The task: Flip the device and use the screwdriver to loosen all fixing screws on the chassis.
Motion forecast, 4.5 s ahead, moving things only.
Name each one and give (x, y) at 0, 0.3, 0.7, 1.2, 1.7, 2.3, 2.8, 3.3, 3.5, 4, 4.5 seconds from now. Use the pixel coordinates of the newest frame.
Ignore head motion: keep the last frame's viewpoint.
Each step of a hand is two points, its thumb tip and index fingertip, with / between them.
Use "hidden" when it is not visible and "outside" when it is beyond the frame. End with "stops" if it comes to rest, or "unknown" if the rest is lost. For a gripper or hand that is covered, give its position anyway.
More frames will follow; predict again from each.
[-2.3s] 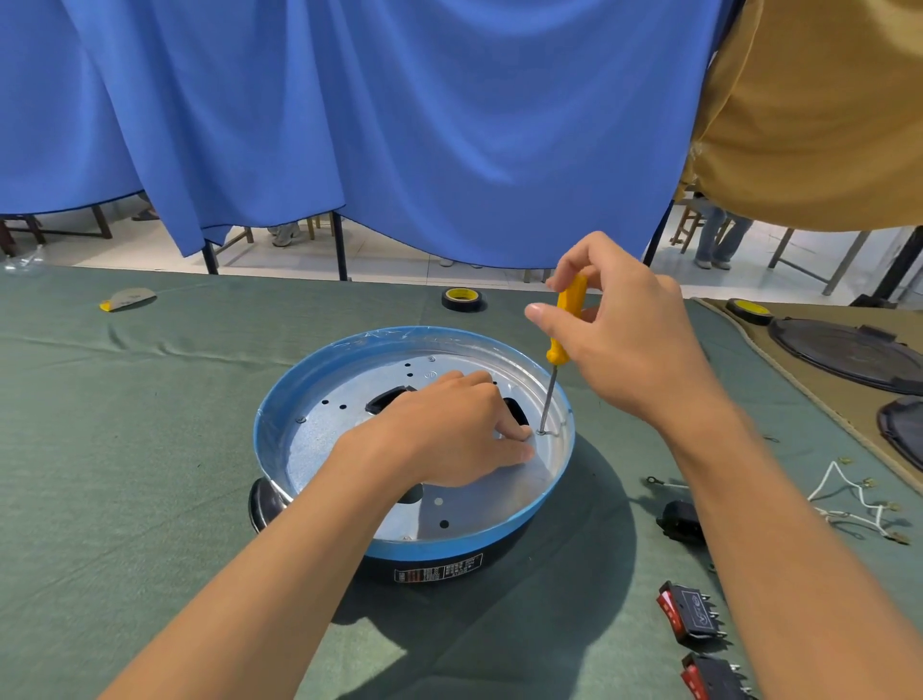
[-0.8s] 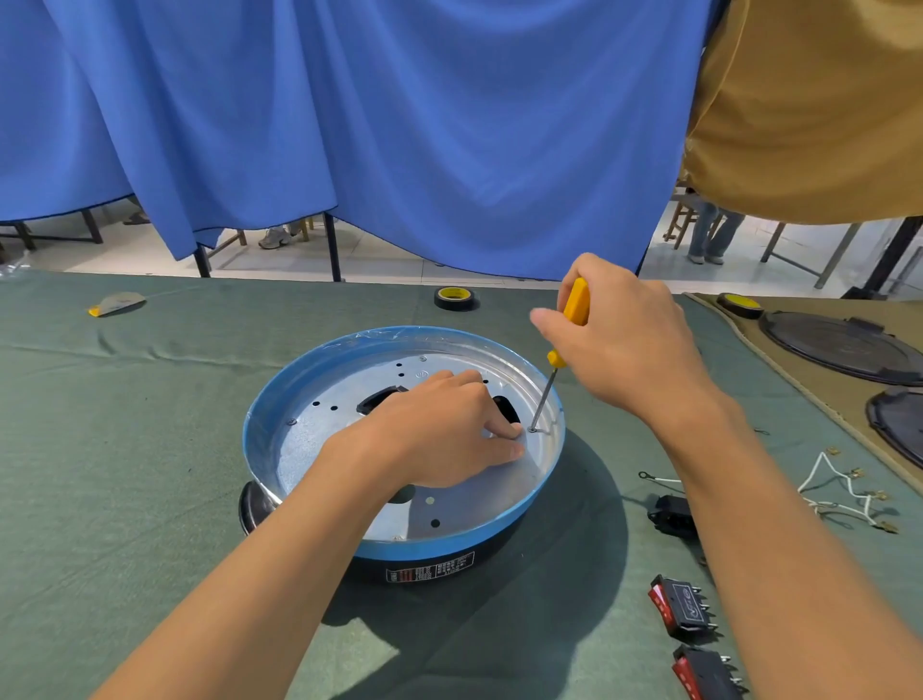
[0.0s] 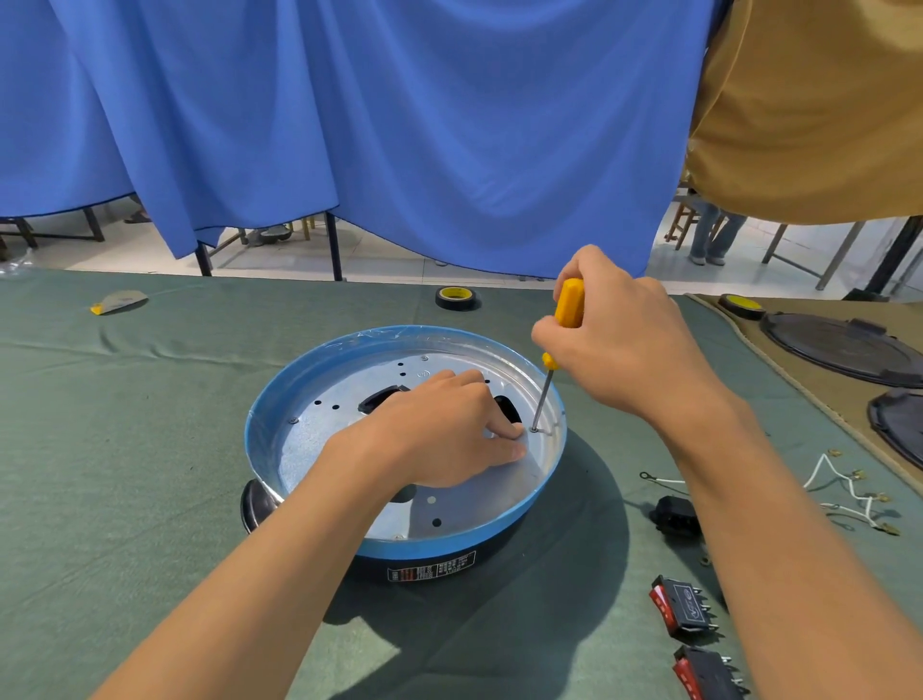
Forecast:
left hand: (527, 439)/(531, 427) (527, 440)/(531, 426) (528, 442)/(532, 429) (540, 450)/(540, 444) (545, 450)/(523, 451) (546, 453)/(530, 451) (546, 451)/(536, 451) (544, 452)/(540, 444) stops
right hand: (538, 318)/(557, 299) (523, 302)/(560, 308) (527, 302)/(561, 307) (530, 308)/(553, 301) (537, 317)/(549, 289) (529, 285)/(557, 299) (541, 300)/(562, 294) (522, 304)/(564, 309) (538, 307)/(562, 299) (526, 300)/(567, 303) (542, 302)/(564, 296)

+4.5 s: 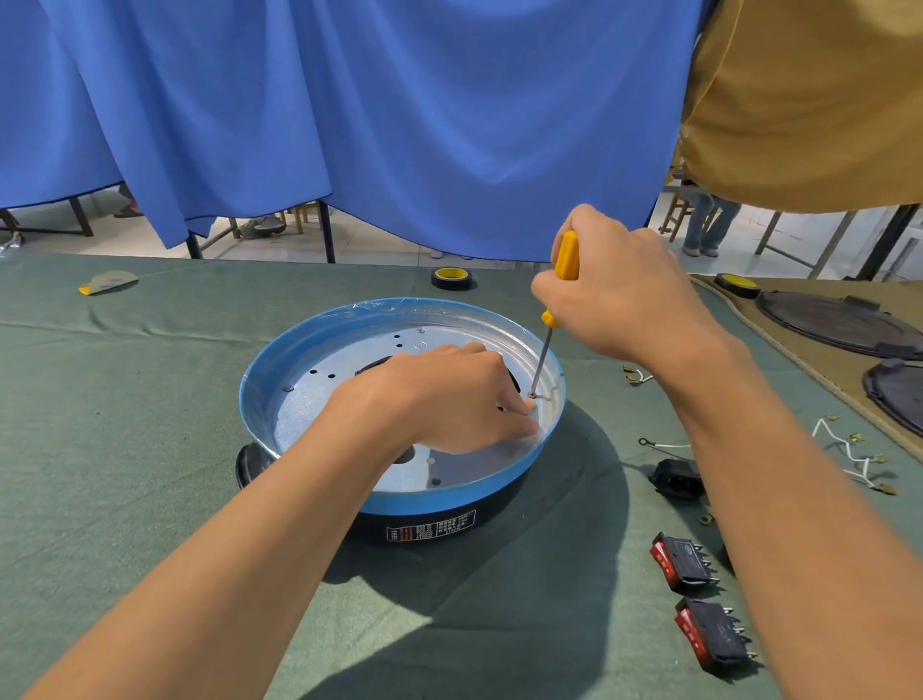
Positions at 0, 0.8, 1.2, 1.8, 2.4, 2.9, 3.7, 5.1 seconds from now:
right hand: (540, 263)/(561, 258) (527, 242)/(573, 268) (556, 252)/(580, 264) (551, 252)/(576, 263) (551, 260)/(572, 262) (533, 241)/(586, 272) (546, 261)/(571, 261) (532, 247)/(572, 270)

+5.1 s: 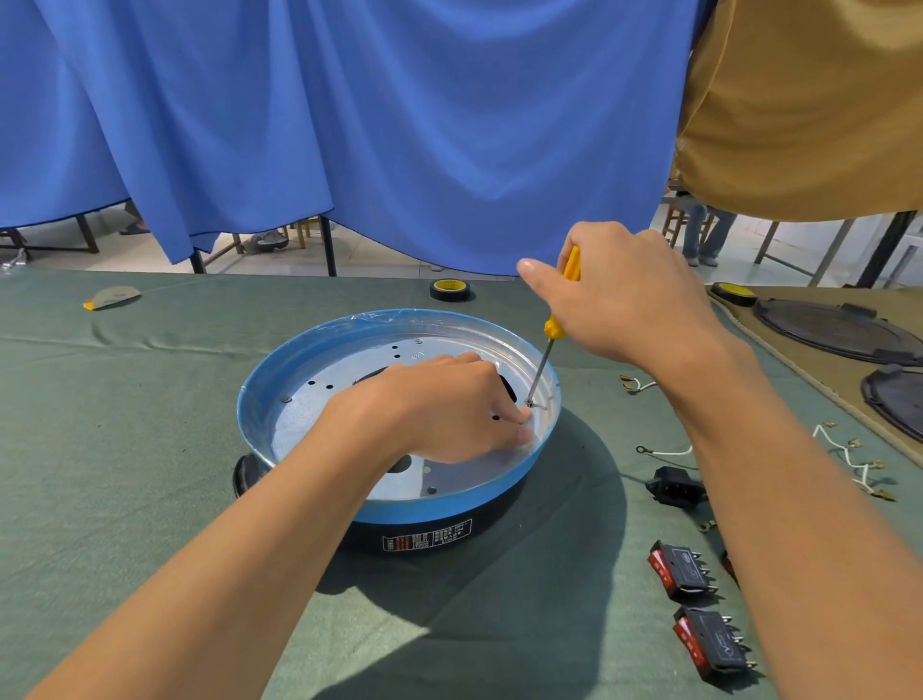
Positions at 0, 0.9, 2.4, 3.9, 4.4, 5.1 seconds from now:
left hand: (537, 422)/(536, 418) (535, 422)/(535, 417) (534, 424)/(534, 417) (532, 400)/(529, 406) (504, 398)/(516, 384) (520, 398)/(532, 399)
right hand: (525, 257)/(565, 279) (540, 267)/(558, 268) (533, 266)/(567, 271) (540, 278)/(556, 271) (518, 264)/(553, 271) (529, 266)/(558, 272)

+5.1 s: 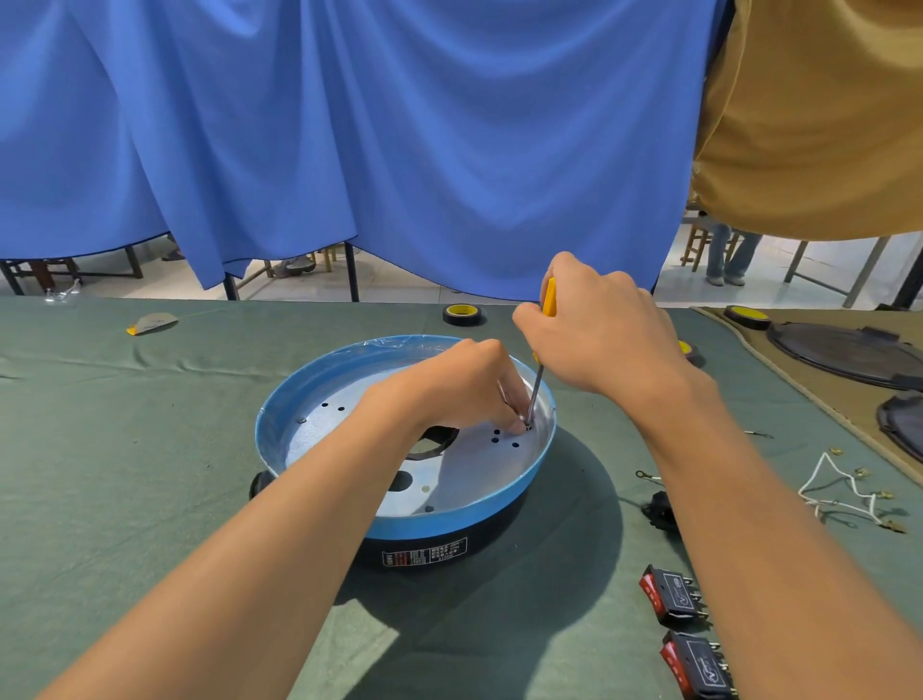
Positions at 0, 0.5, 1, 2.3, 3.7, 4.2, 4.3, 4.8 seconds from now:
yellow-handled screwdriver: (542, 354) (543, 354) (543, 354) (546, 356) (544, 346) (593, 279) (605, 283) (574, 321)
long thin screw: (529, 426) (531, 425) (531, 425) (530, 424) (533, 417) (531, 416) (534, 406) (536, 336)
left hand: (520, 422)/(531, 423) (516, 423)/(530, 424) (521, 424)/(533, 423) (525, 429)/(536, 417) (536, 411)/(529, 412) (540, 387)/(530, 390) (538, 377)/(531, 381) (531, 315)/(533, 321)
right hand: (525, 298)/(553, 303) (524, 300)/(551, 307) (533, 316)/(550, 308) (538, 311)/(552, 301) (541, 303)/(542, 295) (585, 204)/(621, 256) (600, 202)/(624, 254) (525, 361)/(533, 364)

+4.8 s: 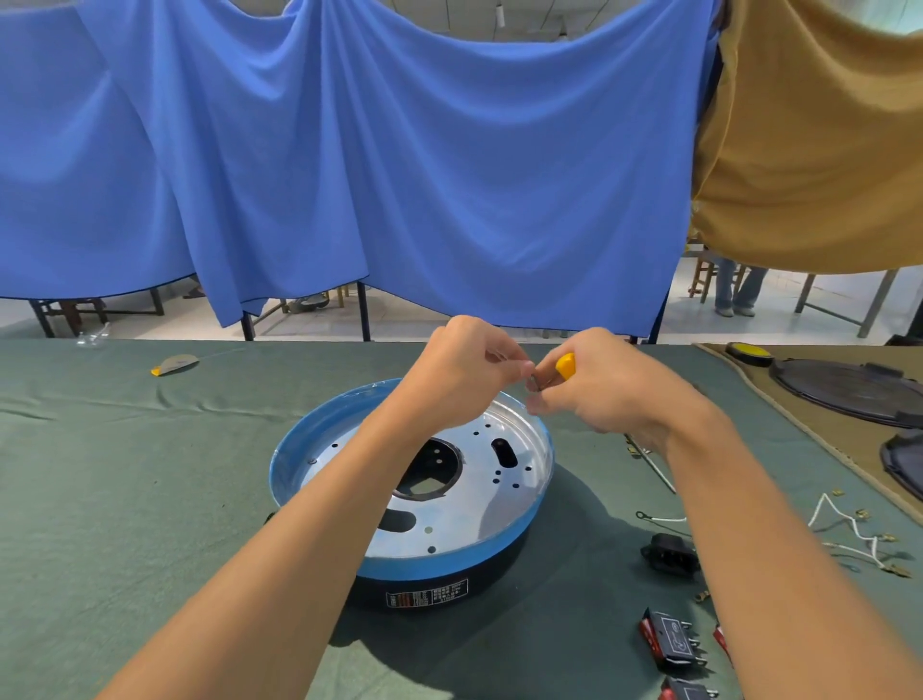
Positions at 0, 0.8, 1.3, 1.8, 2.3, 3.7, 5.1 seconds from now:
yellow-handled screwdriver: (568, 367) (591, 435) (584, 406) (537, 423) (530, 414) (478, 373) (478, 376)
round blue and black cooker chassis: (411, 485) (411, 485) (411, 485) (401, 502) (393, 514) (380, 527) (380, 527)
long thin screw: (531, 382) (579, 454) (590, 467) stops
left hand: (528, 360)/(530, 366) (525, 464)/(521, 442) (522, 476)/(519, 453) (541, 491)/(506, 461) (521, 499)/(488, 458) (473, 515)/(487, 460) (476, 513)/(488, 459)
right hand: (523, 404)/(530, 407) (593, 456)/(592, 440) (552, 420)/(572, 427) (538, 444)/(530, 441) (542, 439)/(546, 452) (469, 331)/(473, 308) (467, 335)/(467, 334)

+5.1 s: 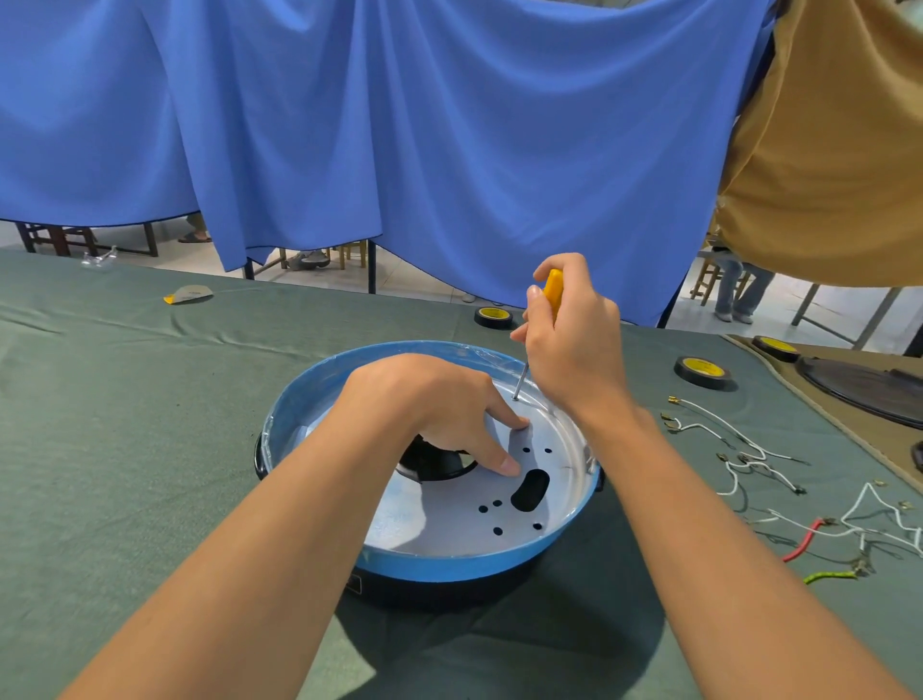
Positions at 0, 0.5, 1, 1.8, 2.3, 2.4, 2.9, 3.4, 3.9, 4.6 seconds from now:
yellow-handled screwdriver: (539, 326) (542, 332) (529, 331) (536, 331) (529, 336) (531, 336) (572, 287) (577, 316) (570, 324) (638, 361)
round blue and black cooker chassis: (430, 469) (430, 469) (430, 469) (430, 469) (430, 469) (430, 469) (428, 465) (414, 440) (419, 431) (430, 426)
left hand: (528, 464)/(534, 415) (528, 464)/(532, 415) (528, 470)/(533, 418) (529, 467)/(533, 416) (528, 468)/(533, 417) (529, 467)/(533, 416) (529, 468)/(531, 414) (576, 424)/(499, 409) (587, 455)/(518, 395) (517, 551)/(545, 528)
right hand: (534, 281)/(533, 280) (526, 302)/(567, 322) (528, 336)/(527, 330) (532, 341)/(536, 330) (509, 326)/(529, 323) (511, 329)/(521, 324) (581, 246)/(593, 287) (591, 302)/(579, 321) (583, 312)/(562, 328) (652, 353)/(649, 366)

